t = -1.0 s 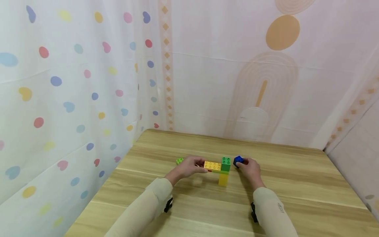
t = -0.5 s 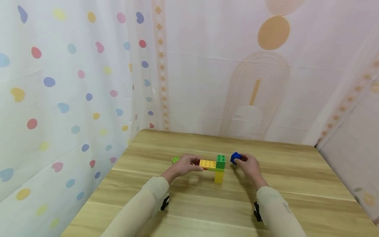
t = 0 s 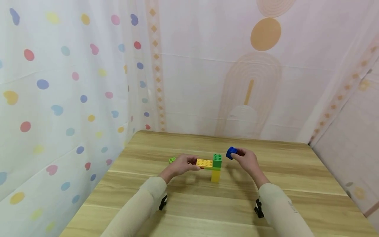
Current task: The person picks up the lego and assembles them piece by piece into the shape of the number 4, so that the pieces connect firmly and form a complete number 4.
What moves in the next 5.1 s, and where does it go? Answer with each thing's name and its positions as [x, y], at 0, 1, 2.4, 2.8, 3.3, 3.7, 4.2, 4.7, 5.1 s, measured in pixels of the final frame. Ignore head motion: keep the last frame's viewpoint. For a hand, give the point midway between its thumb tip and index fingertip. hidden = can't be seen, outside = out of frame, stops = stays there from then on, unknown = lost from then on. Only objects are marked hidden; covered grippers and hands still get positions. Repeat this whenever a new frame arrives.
blue square lego brick: [231, 153] [220, 142] [203, 155] [202, 157] [202, 159] stops
right hand: [224, 151] [212, 140] [195, 153] [194, 155] stops

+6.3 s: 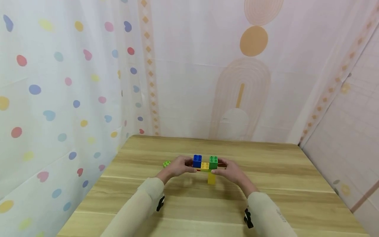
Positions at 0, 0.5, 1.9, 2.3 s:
left hand: [189, 167] [189, 167] [178, 155] [170, 153]

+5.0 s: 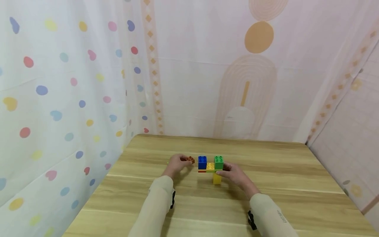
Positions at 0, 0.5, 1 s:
brown square lego brick: [191, 160] [186, 148] [188, 137]
left hand: [182, 160] [177, 148] [180, 139]

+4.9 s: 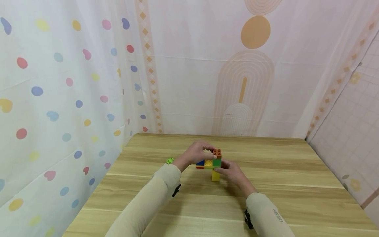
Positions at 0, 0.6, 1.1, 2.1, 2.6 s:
left hand: [208, 154] [208, 155] [208, 155] [198, 140] [176, 139]

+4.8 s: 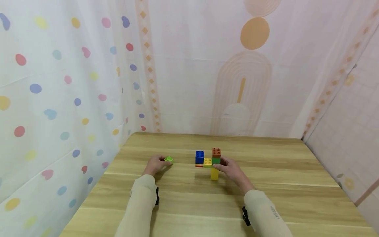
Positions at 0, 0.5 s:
lime green square lego brick: [169, 159] [167, 150]
left hand: [161, 161] [161, 150]

